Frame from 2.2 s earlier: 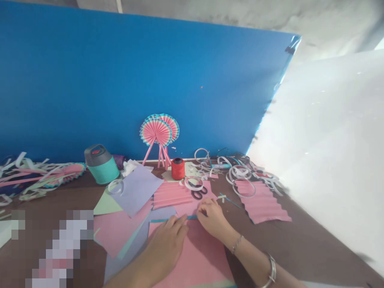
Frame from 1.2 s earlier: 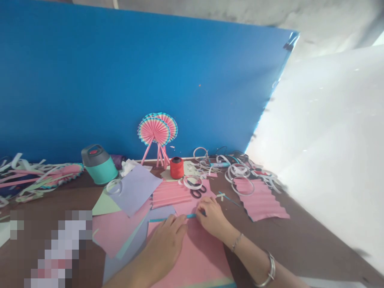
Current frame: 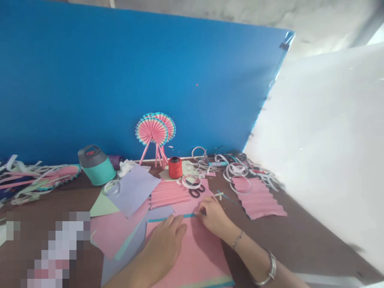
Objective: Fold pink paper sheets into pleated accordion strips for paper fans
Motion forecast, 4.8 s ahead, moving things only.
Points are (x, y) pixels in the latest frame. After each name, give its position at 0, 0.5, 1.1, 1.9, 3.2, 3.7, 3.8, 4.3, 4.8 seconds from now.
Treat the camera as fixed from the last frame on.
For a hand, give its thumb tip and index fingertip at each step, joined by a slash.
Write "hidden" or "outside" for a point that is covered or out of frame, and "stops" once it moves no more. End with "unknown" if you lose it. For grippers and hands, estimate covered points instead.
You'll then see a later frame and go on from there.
right hand: (199, 212)/(201, 217) (209, 209)/(209, 209) (204, 209)/(204, 205) (208, 205)/(206, 205) (210, 164)/(204, 164) (206, 168)/(202, 168) (204, 169)/(201, 169) (201, 169)/(200, 171) (200, 167)/(201, 169)

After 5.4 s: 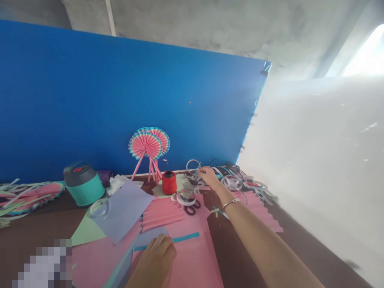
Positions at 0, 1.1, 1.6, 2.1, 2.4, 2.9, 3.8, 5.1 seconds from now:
pink paper sheet with blue borders: (179, 263) (179, 263) (179, 263) (179, 263) (179, 263) (179, 263) (179, 263) (182, 281)
small blue paper piece: hidden (192, 228) (192, 225) (199, 238) (200, 238) (200, 238) (201, 237) (194, 224)
left hand: (166, 259)/(174, 260) (190, 225)/(191, 239) (189, 227)/(190, 234) (192, 250)/(196, 257) (192, 250)/(196, 256) (192, 250)/(197, 255) (191, 254)/(198, 252) (185, 228)/(188, 233)
right hand: (195, 172)/(196, 176) (193, 226)/(187, 217) (195, 226)/(196, 230) (212, 234)/(205, 240) (210, 233)/(202, 239) (207, 234)/(204, 240) (209, 235)/(207, 239) (202, 211)/(198, 217)

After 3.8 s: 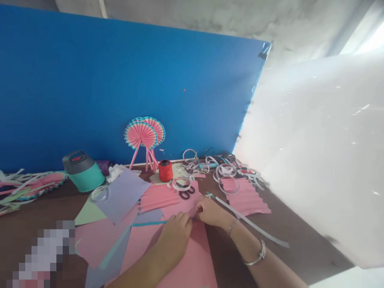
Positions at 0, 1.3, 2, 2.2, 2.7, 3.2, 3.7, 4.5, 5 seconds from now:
pink paper sheet with blue borders: (174, 259) (171, 247) (162, 236) (162, 235) (161, 234) (162, 235) stops
black-handled scissors: (186, 192) (186, 192) (189, 192) (194, 200) (190, 205) (184, 207) stops
small blue paper piece: (194, 218) (187, 207) hidden hidden hidden hidden hidden hidden hidden
left hand: (184, 232)/(190, 230) (179, 211)/(182, 214) (168, 197)/(170, 199) stops
right hand: (201, 216)/(199, 220) (195, 195)/(191, 201) (191, 193)/(192, 189) (202, 206)/(197, 199) (194, 215)/(185, 202) (185, 218)/(182, 209) (184, 215)/(182, 207) (181, 215)/(179, 207) (180, 216)/(180, 208)

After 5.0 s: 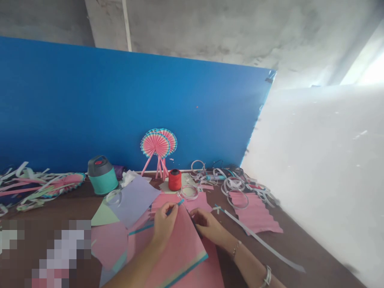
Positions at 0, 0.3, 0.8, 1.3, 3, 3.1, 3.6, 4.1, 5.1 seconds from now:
pink paper sheet with blue borders: (173, 246) (173, 246) (175, 243) (178, 244) (183, 236) (183, 235) (184, 246) (189, 244) (193, 250)
black-handled scissors: (193, 218) (193, 218) (199, 213) (213, 205) (206, 195) stops
pale green paper strip: hidden hidden hidden hidden hidden hidden (188, 196) (191, 197) (184, 237)
left hand: (177, 206)/(179, 209) (177, 206)/(179, 208) (177, 207)/(179, 210) (180, 209)/(181, 212) (188, 254)/(193, 252) (188, 253)/(193, 250) (171, 222)/(176, 217) (179, 259)/(191, 244) (171, 234)/(168, 243)
right hand: (189, 226)/(189, 218) (189, 227)/(189, 219) (199, 223)/(196, 214) (209, 214)/(207, 209) (200, 185)/(197, 186) (199, 185)/(197, 186) (194, 192)/(192, 195) (202, 206)/(200, 211) (202, 231)/(197, 237)

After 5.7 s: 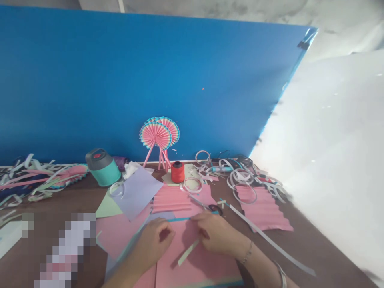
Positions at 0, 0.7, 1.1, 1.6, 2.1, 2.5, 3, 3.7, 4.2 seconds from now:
pale green paper strip: (188, 252) (196, 221) (183, 227) (179, 219) (178, 219) (179, 219) (179, 219) (179, 219) (186, 219)
left hand: (170, 231)/(169, 240) (171, 222)/(172, 229) (171, 225)/(170, 235) (159, 221)/(158, 229) (156, 222)/(158, 227) (156, 223)/(158, 227) (156, 223)/(159, 226) (156, 223)/(157, 224) (170, 228)/(179, 222)
right hand: (208, 237)/(201, 240) (203, 220)/(201, 224) (200, 223)/(196, 227) (198, 211)/(193, 212) (199, 213)/(193, 214) (199, 214)/(192, 214) (199, 215)/(193, 215) (202, 217)/(193, 213) (204, 218)/(194, 211)

